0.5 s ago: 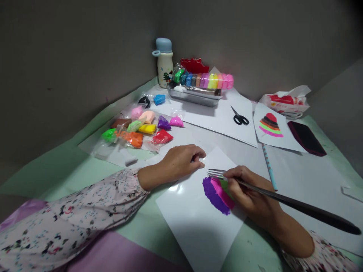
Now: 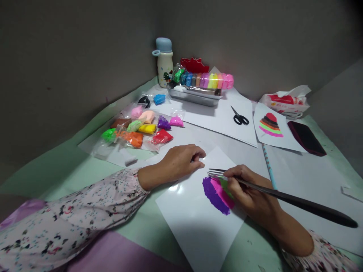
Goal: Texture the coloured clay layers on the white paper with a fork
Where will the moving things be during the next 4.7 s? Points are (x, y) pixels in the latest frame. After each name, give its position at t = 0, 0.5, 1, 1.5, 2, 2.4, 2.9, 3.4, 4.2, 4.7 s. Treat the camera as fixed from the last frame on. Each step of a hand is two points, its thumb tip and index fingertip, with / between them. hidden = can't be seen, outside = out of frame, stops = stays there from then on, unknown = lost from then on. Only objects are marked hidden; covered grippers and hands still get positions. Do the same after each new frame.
long metal fork: (269, 191) (266, 192) (265, 192) (263, 192) (266, 193) (263, 193) (261, 192) (267, 192) (300, 180) (294, 181)
white paper with yellow, green, pink and purple clay layers: (205, 202) (205, 202) (205, 202) (205, 202) (205, 202) (205, 202) (205, 202) (205, 202) (215, 194) (214, 186)
left hand: (203, 164)/(205, 158) (203, 165)/(205, 159) (203, 165)/(205, 158) (203, 164)/(205, 158) (203, 164)/(205, 158) (203, 164)/(205, 158) (203, 164)/(205, 158) (203, 164)/(205, 158) (204, 147)/(199, 149) (185, 148)/(182, 149)
right hand: (231, 179)/(225, 179) (230, 180)/(225, 181) (229, 180)/(224, 180) (229, 180)/(223, 181) (228, 180)/(223, 180) (228, 180)/(223, 181) (227, 180)/(221, 180) (233, 178)/(227, 178) (258, 161)/(254, 157) (253, 162)/(249, 157)

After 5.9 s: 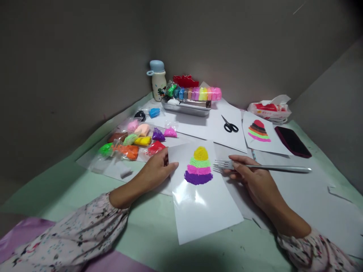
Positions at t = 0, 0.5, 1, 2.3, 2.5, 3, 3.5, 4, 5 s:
long metal fork: (261, 167) (254, 166) (252, 168) (253, 168) (254, 168) (254, 168) (256, 171) (256, 172) (258, 174)
right hand: (233, 163)/(230, 158) (228, 166)/(226, 162) (226, 168)/(224, 164) (226, 168)/(223, 164) (228, 167)/(225, 164) (226, 168)/(224, 165) (226, 170)/(224, 166) stops

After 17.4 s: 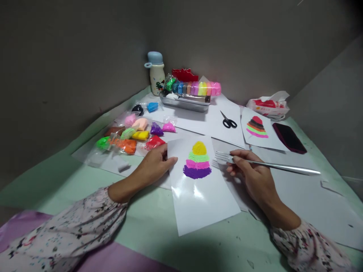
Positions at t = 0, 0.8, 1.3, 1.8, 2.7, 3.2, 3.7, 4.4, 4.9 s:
long metal fork: (265, 165) (256, 168) (253, 169) (254, 169) (254, 169) (257, 169) (254, 168) (259, 162) (245, 158)
right hand: (234, 158)/(230, 156) (223, 164)/(221, 160) (221, 165)/(219, 161) (222, 166)/(220, 163) (222, 166)/(219, 163) (223, 165)/(220, 162) (222, 166)/(219, 162) (228, 160)/(225, 158) (225, 157)/(222, 170)

